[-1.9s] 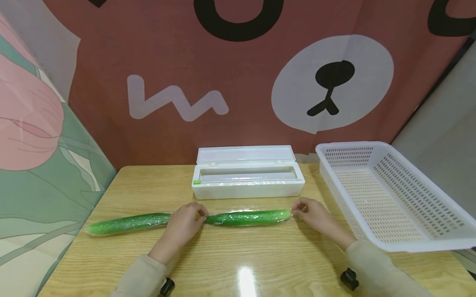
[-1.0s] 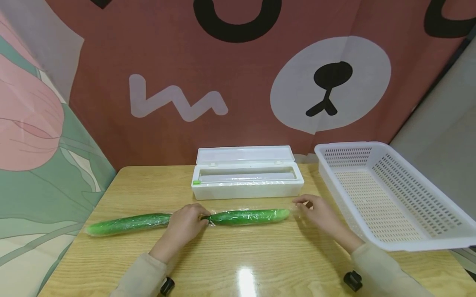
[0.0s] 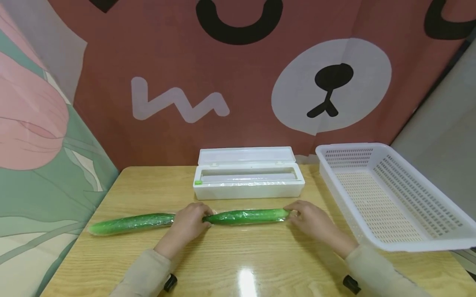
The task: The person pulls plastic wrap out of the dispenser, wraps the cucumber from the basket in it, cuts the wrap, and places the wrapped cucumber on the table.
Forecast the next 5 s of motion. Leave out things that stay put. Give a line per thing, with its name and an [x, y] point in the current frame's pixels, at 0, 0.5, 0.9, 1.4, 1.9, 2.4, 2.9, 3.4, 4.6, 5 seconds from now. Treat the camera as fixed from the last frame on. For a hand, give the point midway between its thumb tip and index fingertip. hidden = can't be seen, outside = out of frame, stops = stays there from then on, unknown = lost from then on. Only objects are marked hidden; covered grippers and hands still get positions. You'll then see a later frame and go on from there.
cucumber in plastic wrap: [247, 216] [248, 218] [248, 215] [247, 213] [247, 209] [247, 204] [246, 203] [247, 204] [241, 205] [241, 205]
left hand: [212, 222] [214, 222] [214, 219] [216, 219] [213, 216] [213, 210] [214, 209] [209, 204] [201, 179] [203, 178]
right hand: [289, 215] [288, 214] [287, 210] [287, 210] [286, 208] [286, 204] [285, 203] [288, 202] [271, 200] [250, 194]

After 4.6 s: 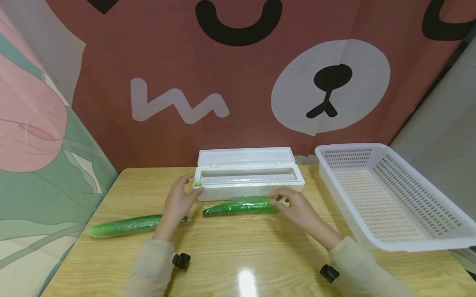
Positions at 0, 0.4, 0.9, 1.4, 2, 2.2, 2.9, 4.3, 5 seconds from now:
green cutter slider: [198, 184] [198, 184] [198, 184] [198, 184] [199, 185] [200, 185] [204, 184] [210, 184] [227, 183]
right hand: [271, 200] [250, 195] [220, 184] [201, 181] [196, 186] [197, 186] [201, 186] [208, 186] [224, 185]

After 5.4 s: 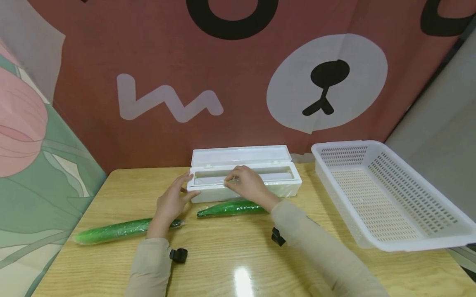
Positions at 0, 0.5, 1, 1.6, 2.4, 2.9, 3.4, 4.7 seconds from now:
green cutter slider: [228, 182] [237, 181] [242, 181] [244, 181] [248, 181] [260, 180] [271, 179] [287, 180]
right hand: [226, 184] [233, 184] [238, 183] [241, 183] [245, 183] [256, 181] [269, 180] [286, 180]

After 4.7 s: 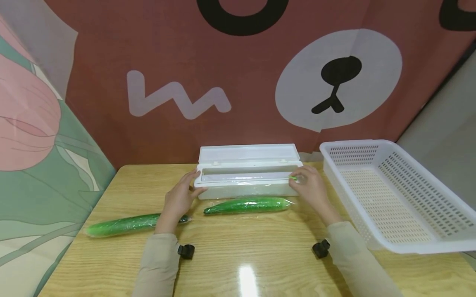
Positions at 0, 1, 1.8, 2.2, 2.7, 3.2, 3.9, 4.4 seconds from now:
green cutter slider: [295, 178] [302, 178] stops
left hand: [205, 180] [205, 180] [205, 180] [205, 179] [208, 185] [208, 193] [206, 214] [209, 219]
right hand: [293, 179] [300, 179] [303, 179] [301, 181] [300, 185] [302, 192] [305, 206] [304, 210]

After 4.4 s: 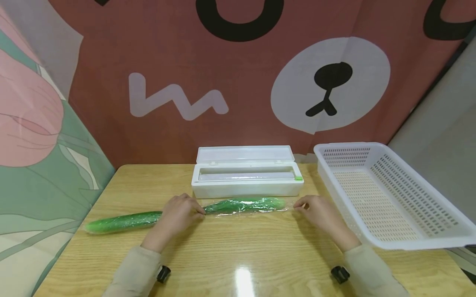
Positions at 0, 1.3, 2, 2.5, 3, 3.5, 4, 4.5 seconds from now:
left hand: [206, 217] [211, 204] [211, 207] [212, 208] [212, 208] [211, 208] [213, 210] [213, 212]
right hand: [298, 209] [285, 202] [286, 204] [286, 206] [288, 201] [290, 206] stops

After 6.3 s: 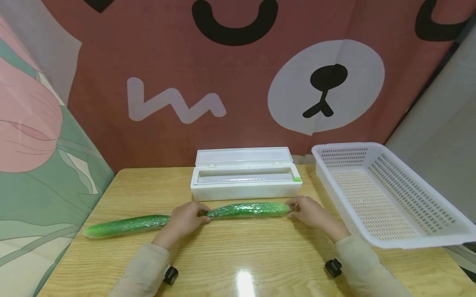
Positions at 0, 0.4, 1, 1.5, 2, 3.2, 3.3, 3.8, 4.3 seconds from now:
cucumber in plastic wrap: [248, 210] [248, 208] [248, 211] [242, 211] [219, 214] [157, 234] [153, 235] [135, 243] hidden
left hand: [212, 217] [212, 214] [212, 215] [203, 214] [178, 218] [113, 239] [108, 240] [89, 247] unknown
right hand: [289, 211] [289, 209] [289, 211] [284, 213] [264, 216] [205, 235] [201, 236] [182, 244] unknown

